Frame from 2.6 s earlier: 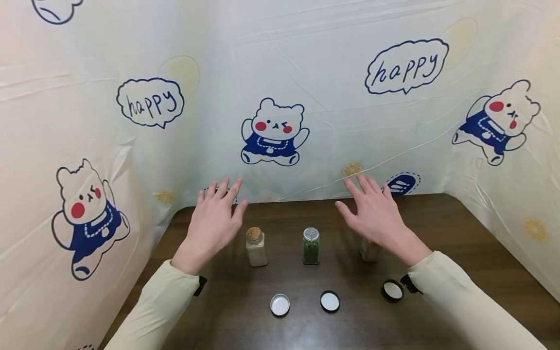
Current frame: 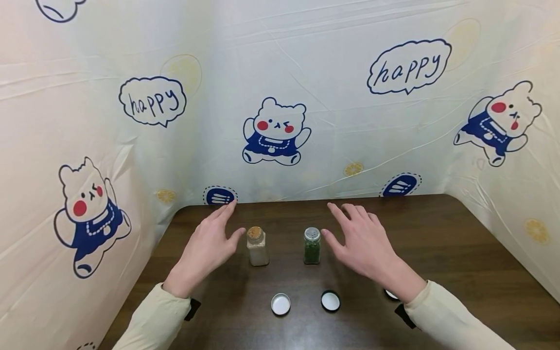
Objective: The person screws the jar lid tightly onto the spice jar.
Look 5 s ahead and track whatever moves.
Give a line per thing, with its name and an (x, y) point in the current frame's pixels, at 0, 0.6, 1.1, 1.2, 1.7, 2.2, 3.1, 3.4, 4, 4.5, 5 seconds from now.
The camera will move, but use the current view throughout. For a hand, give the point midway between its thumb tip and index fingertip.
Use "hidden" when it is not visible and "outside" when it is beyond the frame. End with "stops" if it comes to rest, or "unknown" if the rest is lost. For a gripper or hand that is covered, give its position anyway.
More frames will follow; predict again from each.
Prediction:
left hand: (231, 216) (232, 227) (235, 236) (236, 237) (238, 243) (243, 247) (248, 253) stops
right hand: (318, 218) (313, 227) (308, 237) (306, 238) (301, 244) (297, 251) (287, 268) (284, 273) (277, 287) (271, 297) (268, 304)

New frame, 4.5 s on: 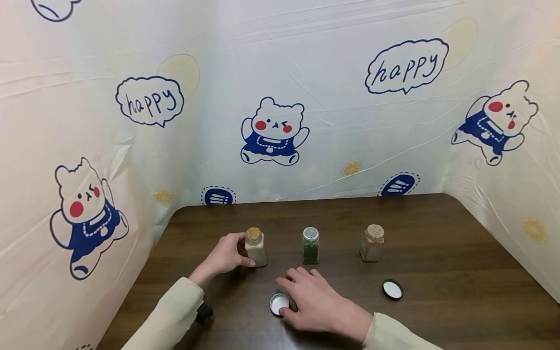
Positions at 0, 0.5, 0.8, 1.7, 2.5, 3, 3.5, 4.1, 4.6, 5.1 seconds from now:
silver jar lid with white lining: (279, 304) (279, 304) (279, 305) (280, 304) (285, 304) (285, 306) (285, 306) (288, 301) (291, 296) (291, 285)
right hand: (270, 297) (267, 304) (266, 305) (267, 308) (273, 308) (273, 309) (274, 310) (277, 305) (281, 298) (281, 287)

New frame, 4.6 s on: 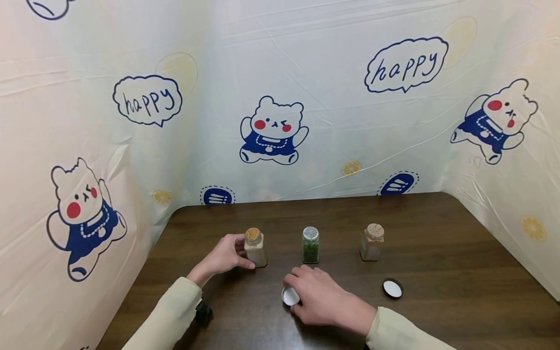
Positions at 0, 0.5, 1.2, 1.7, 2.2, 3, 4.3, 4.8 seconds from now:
silver jar lid with white lining: (291, 297) (291, 285) (287, 274) (285, 267) (282, 261) (276, 253) (269, 242) (267, 240)
right hand: (281, 298) (281, 287) (278, 274) (276, 267) (271, 262) (265, 254) (257, 238) (255, 236)

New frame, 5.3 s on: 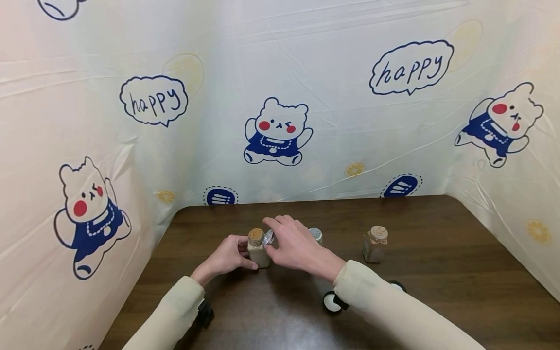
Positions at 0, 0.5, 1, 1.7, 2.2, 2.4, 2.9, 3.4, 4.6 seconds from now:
silver jar lid with white lining: (269, 238) (267, 236) (265, 234) (260, 232) (257, 232) stops
right hand: (256, 234) (254, 232) (252, 231) (247, 231) (244, 233) stops

